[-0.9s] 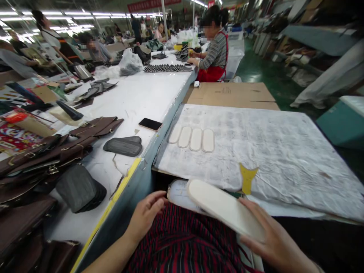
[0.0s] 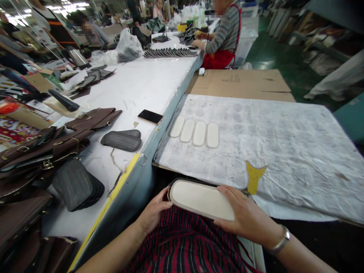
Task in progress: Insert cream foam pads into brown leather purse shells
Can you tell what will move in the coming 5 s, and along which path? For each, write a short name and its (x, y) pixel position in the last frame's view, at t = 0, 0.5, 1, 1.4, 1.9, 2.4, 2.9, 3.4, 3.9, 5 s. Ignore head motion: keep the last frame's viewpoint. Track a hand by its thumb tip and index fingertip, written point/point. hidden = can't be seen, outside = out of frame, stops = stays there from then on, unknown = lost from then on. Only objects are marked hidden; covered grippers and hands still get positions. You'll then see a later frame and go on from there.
cream oval foam pad: (203, 200) (199, 199) (200, 198) (208, 196) (210, 199) (210, 202) (213, 200) (208, 197) (202, 205) (199, 196)
left hand: (173, 202)/(176, 185) (175, 194)/(175, 185) (180, 201)/(183, 186) (204, 233)/(218, 205) (204, 230)/(223, 209) (205, 232)/(223, 211) (206, 232)/(225, 209) (209, 238)/(226, 211) (170, 186)/(167, 189) (171, 188)/(172, 188)
right hand: (220, 220)/(217, 189) (216, 218)/(214, 189) (215, 217)/(213, 190) (239, 202)/(234, 181) (264, 210)/(258, 208) (242, 204)/(239, 212) (244, 208)/(241, 213) (234, 206)/(240, 211) (231, 206)/(238, 210) (176, 222)/(177, 198)

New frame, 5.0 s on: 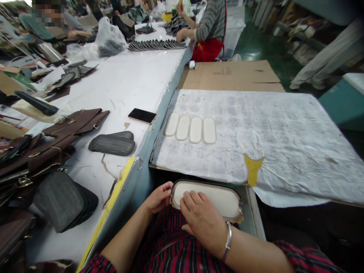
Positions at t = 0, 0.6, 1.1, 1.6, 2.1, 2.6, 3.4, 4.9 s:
left hand: (173, 192)/(173, 191) (179, 191)/(174, 193) (176, 190)/(169, 191) (186, 188)/(189, 173) (204, 196)/(218, 189) (184, 186)/(195, 178) (196, 227)/(202, 214) (215, 214)/(214, 210)
right hand: (182, 228)/(180, 202) (183, 216)/(180, 199) (181, 223)/(179, 200) (225, 188)/(222, 172) (236, 205)/(225, 187) (209, 178)/(201, 183) (225, 232)/(220, 218) (239, 217)/(235, 208)

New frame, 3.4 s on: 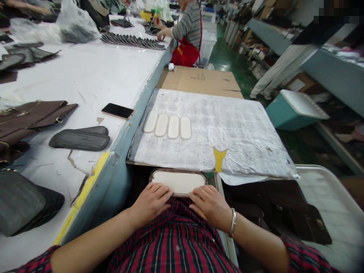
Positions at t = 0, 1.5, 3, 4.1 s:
left hand: (169, 204)/(174, 193) (184, 190)/(184, 188) (158, 195)/(153, 196) (152, 188)/(146, 196)
right hand: (191, 203)/(189, 194) (203, 190)/(201, 185) (165, 185)/(166, 183) (154, 185)/(160, 186)

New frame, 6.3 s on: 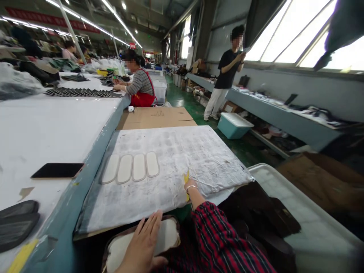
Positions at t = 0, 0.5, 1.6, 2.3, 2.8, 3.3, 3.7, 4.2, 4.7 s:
yellow forked plastic scraper: (187, 183) (191, 224) (188, 237) (183, 231) (153, 221) (119, 227) (148, 222) outside outside
cream oval foam pad: (142, 243) (144, 242) (144, 242) (144, 238) (144, 245) (148, 247) (145, 247) (145, 244) (139, 252)
brown leather purse shell: (142, 244) (145, 244) (144, 245) (144, 241) (144, 250) (148, 249) (144, 250) (144, 249) (138, 257)
left hand: (161, 258)/(164, 215) (168, 262)/(167, 214) (169, 271)/(169, 212) (171, 251)/(168, 205) (89, 247)/(114, 229) (98, 251)/(114, 240) (106, 242)/(122, 230) (113, 245)/(126, 230) (97, 252)/(119, 234)
right hand: (184, 179)/(186, 179) (191, 213)/(197, 221) (187, 222)/(193, 229) (184, 218)/(187, 226) (144, 210)/(156, 213) (104, 239)/(120, 227) (138, 218)/(152, 218) outside outside

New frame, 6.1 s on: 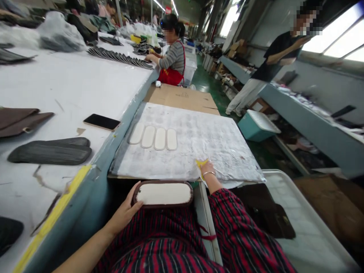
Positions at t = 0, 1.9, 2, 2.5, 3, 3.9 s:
brown oval leather panel: hidden hidden outside (160, 206) (168, 192) (168, 193)

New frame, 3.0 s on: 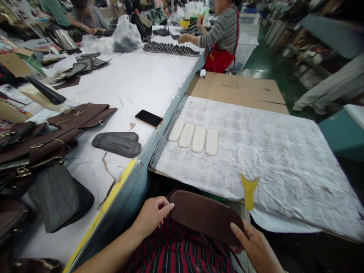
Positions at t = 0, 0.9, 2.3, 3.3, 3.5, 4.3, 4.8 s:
left hand: (174, 203)/(169, 212) (173, 205)/(168, 212) (176, 200)/(168, 211) (216, 237)/(215, 220) (221, 235)/(220, 221) (223, 244)/(234, 243) (226, 245)/(233, 245)
right hand: (231, 225)/(225, 221) (228, 226)/(226, 225) (230, 221)/(229, 227) (241, 225)/(241, 237) (241, 224)/(240, 236) (251, 228)/(247, 239) (237, 230)/(238, 242)

